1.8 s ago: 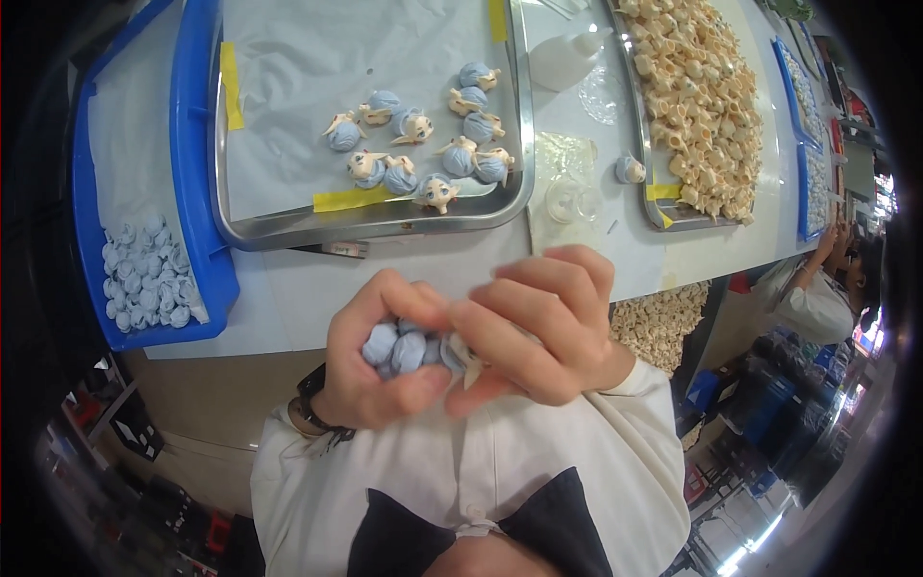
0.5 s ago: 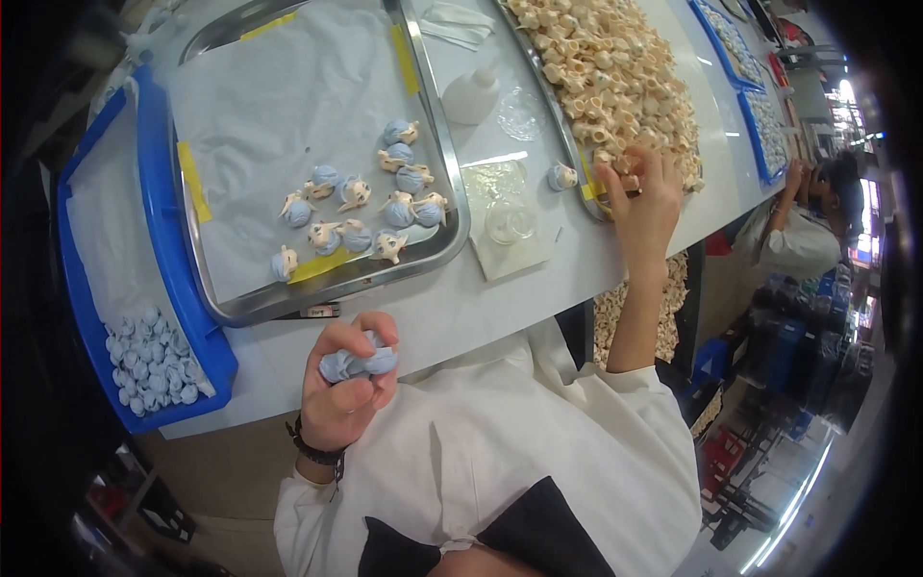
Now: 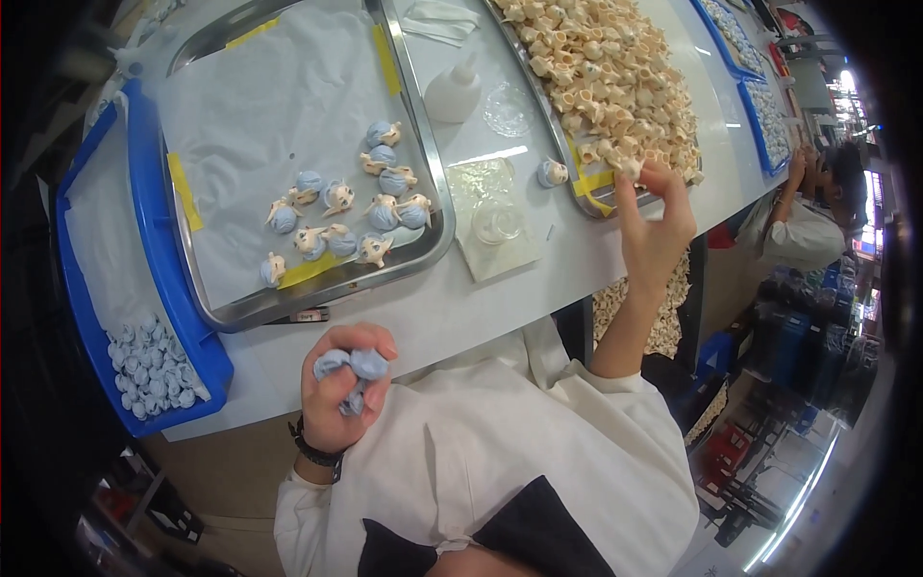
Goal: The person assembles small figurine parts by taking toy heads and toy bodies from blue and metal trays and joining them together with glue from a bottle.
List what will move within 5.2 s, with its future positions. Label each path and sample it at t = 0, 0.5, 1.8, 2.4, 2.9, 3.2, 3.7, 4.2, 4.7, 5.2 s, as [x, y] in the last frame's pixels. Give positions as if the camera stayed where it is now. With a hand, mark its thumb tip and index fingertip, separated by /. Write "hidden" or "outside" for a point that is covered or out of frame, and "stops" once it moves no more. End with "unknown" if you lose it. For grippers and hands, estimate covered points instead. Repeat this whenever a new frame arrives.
bunch of light blue hair pieces: [350, 371] [377, 370] [363, 370] [362, 356] [365, 356] [370, 358] [373, 369] [338, 370] [337, 383] [298, 394]
cream elf figurine head: [630, 169] [426, 368] [417, 373] [521, 227] [523, 229] [528, 228] [452, 355] [382, 374] [388, 368] [312, 270]
left hand: [343, 374]/[362, 342] [422, 391]/[412, 358] [404, 369]/[392, 342] [381, 373]/[380, 334] [365, 372]/[387, 325] [356, 359]/[392, 329] [429, 387]/[404, 342] [370, 394]/[346, 347] [309, 409]/[344, 363] [279, 401]/[301, 343]
right hand: [618, 186]/[637, 176] [442, 386]/[430, 367] [430, 395]/[406, 363] [535, 240]/[525, 212] [533, 243]/[527, 219] [534, 248]/[537, 224] [463, 371]/[461, 343] [410, 409]/[398, 357] [393, 397]/[378, 353] [474, 250]/[458, 209]

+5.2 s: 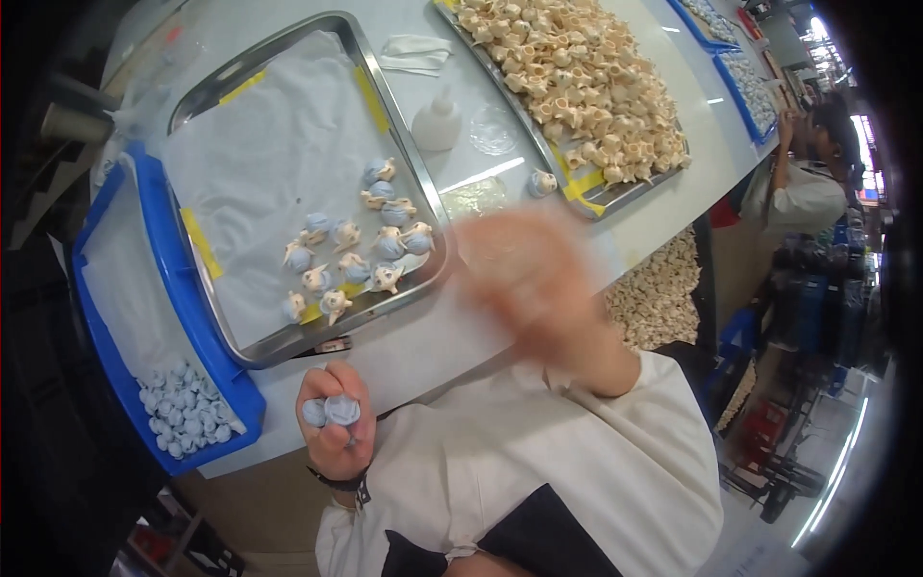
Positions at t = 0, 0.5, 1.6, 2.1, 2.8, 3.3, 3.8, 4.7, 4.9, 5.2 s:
bunch of light blue hair pieces: [332, 413] [419, 404] [406, 384] [415, 369] [407, 387] [391, 383] [369, 396] [391, 389] [411, 385] [416, 382]
cream elf figurine head: hidden [535, 340] [520, 240] [532, 238] [460, 377] [442, 381] [432, 365] [364, 287] stops
cream elf figurine head: hidden hidden hidden hidden hidden hidden hidden hidden [646, 152] [659, 167]
left hand: [315, 420]/[332, 366] [413, 398]/[448, 367] [400, 375]/[438, 341] [426, 378]/[440, 334] [436, 379]/[472, 355] [409, 376]/[433, 368] [356, 373]/[405, 392] [367, 392]/[393, 356] [416, 394]/[418, 356] [424, 397]/[423, 338]
right hand: [484, 267]/[465, 231] [536, 325]/[549, 301] [526, 248]/[531, 218] [521, 256]/[537, 234] [477, 406]/[457, 366] [447, 403]/[427, 362] [432, 379]/[407, 335] [635, 152]/[650, 124] [629, 154]/[641, 132] [637, 151]/[649, 143]

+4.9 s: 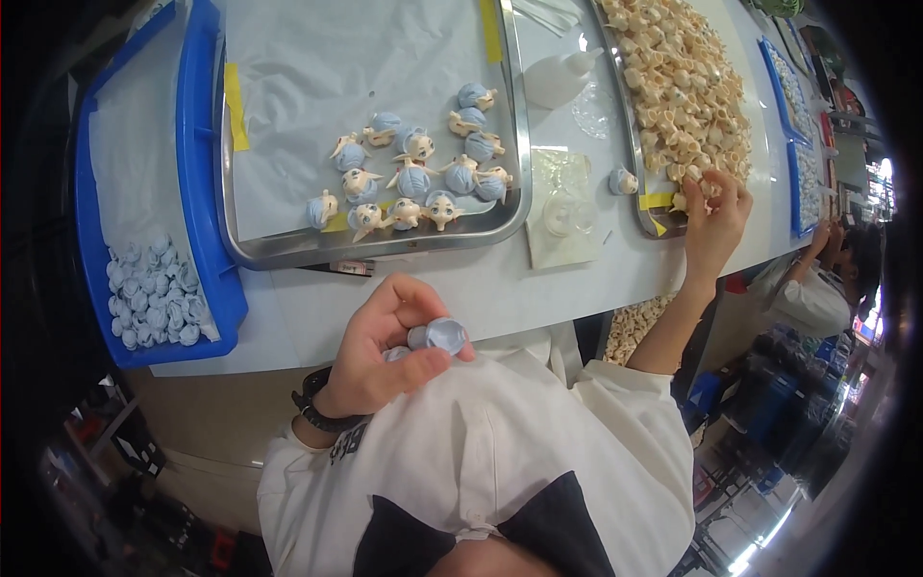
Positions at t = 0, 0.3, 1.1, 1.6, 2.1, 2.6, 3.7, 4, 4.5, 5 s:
bunch of light blue hair pieces: [431, 339] [439, 338] [443, 350] [441, 343] [448, 326] [446, 324] [433, 336] [439, 339] [343, 331] [397, 357]
cream elf figurine head: [710, 188] [719, 207] [495, 339] [487, 342] [624, 272] [594, 222] [497, 340] [495, 352] [493, 227] [477, 207]
left hand: [437, 351]/[447, 309] [448, 357]/[458, 290] [475, 368]/[490, 326] [474, 372]/[484, 324] [465, 352]/[483, 289] [455, 343]/[469, 289] [472, 367]/[465, 325] [466, 355]/[465, 335] [318, 310]/[343, 276] [375, 356]/[436, 325]
right hand: [694, 183]/[712, 168] [704, 184]/[718, 181] [496, 365]/[490, 353] [496, 369]/[500, 333] [598, 295]/[618, 259] [594, 239]/[603, 209] [500, 369]/[501, 324] [492, 373]/[491, 319] [489, 252]/[501, 200] [514, 265]/[521, 196]

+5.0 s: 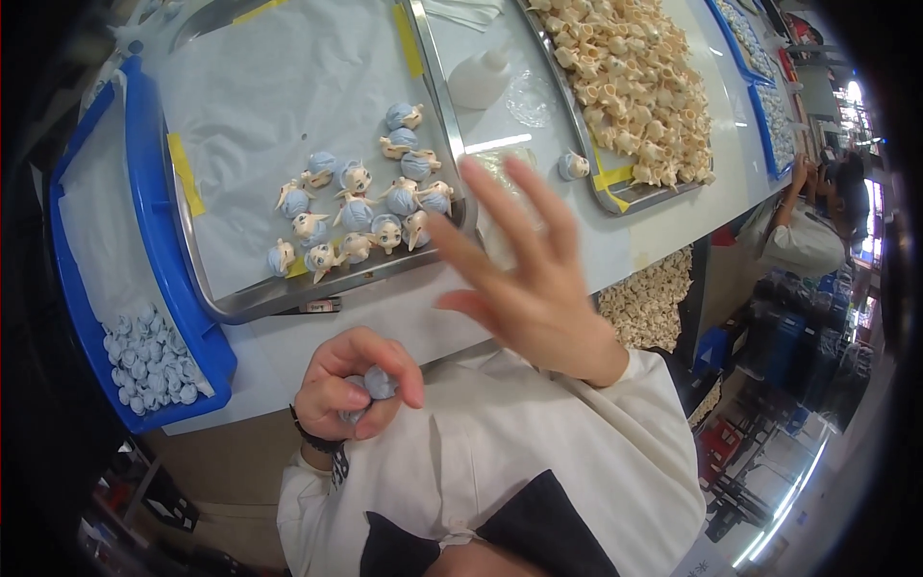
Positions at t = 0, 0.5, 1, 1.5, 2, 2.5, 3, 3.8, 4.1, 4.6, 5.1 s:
bunch of light blue hair pieces: [368, 389] [396, 385] [422, 365] [412, 372] [423, 373] [407, 370] [400, 355] [375, 369] [365, 355] [361, 358] [306, 358]
cream elf figurine head: hidden [644, 166] [477, 351] [464, 355] [550, 220] [546, 218] [556, 283] [449, 349] [435, 328] [422, 334] [392, 167]
left hand: [349, 391]/[398, 353] [370, 362]/[449, 363] [465, 379]/[461, 336] [449, 385]/[457, 334] [439, 384]/[462, 326] [441, 385]/[450, 330] [442, 369]/[438, 317] [430, 382]/[411, 343] [411, 358]/[400, 331] [401, 355]/[398, 335] [280, 321]/[304, 278]
right hand: [472, 276]/[460, 210] [624, 157]/[633, 136] [485, 370]/[461, 328] [492, 376]/[481, 343] [552, 236]/[563, 204] [544, 237]/[560, 208] [533, 299]/[569, 263] [452, 379]/[450, 319] [438, 346]/[444, 300] [424, 358]/[427, 314] [404, 187]/[393, 152]

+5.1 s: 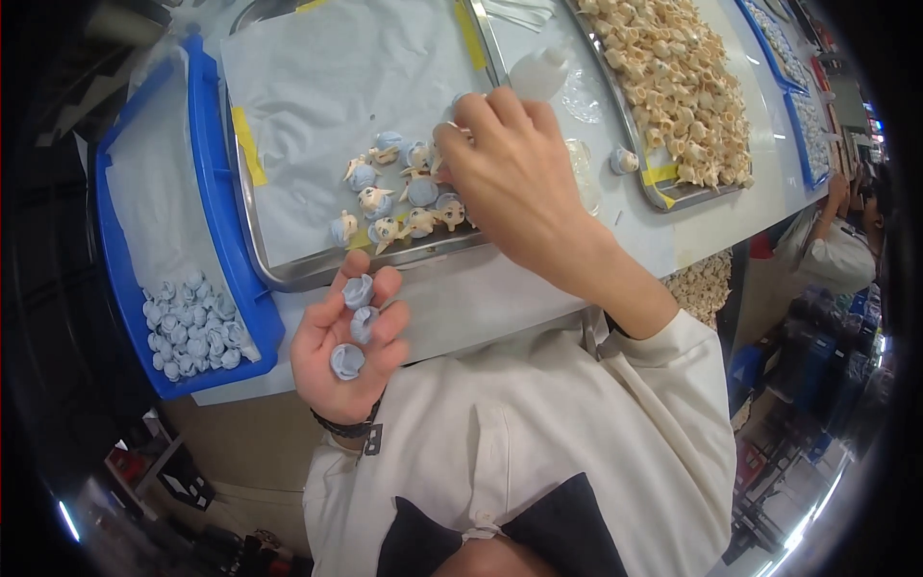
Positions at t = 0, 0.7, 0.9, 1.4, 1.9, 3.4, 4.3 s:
bunch of light blue hair pieces: [358, 326] [401, 338] [396, 344] [385, 336] [376, 340] [399, 348] [465, 340]
white plastic glue bottle: [538, 74] [538, 74] [538, 74] [661, 201] [647, 250] [573, 88] [545, 81]
left hand: [334, 288]/[363, 249] [367, 305]/[427, 288] [374, 316]/[434, 289] [353, 295]/[404, 291] [351, 294]/[387, 320] [361, 333]/[406, 319] [448, 328]/[485, 300]
right hand: [462, 169]/[454, 135] [704, 223]/[725, 199] [567, 82]/[581, 43] [652, 215]/[655, 169] [636, 258]/[642, 219] [560, 99]/[572, 68] [688, 197]/[703, 176]

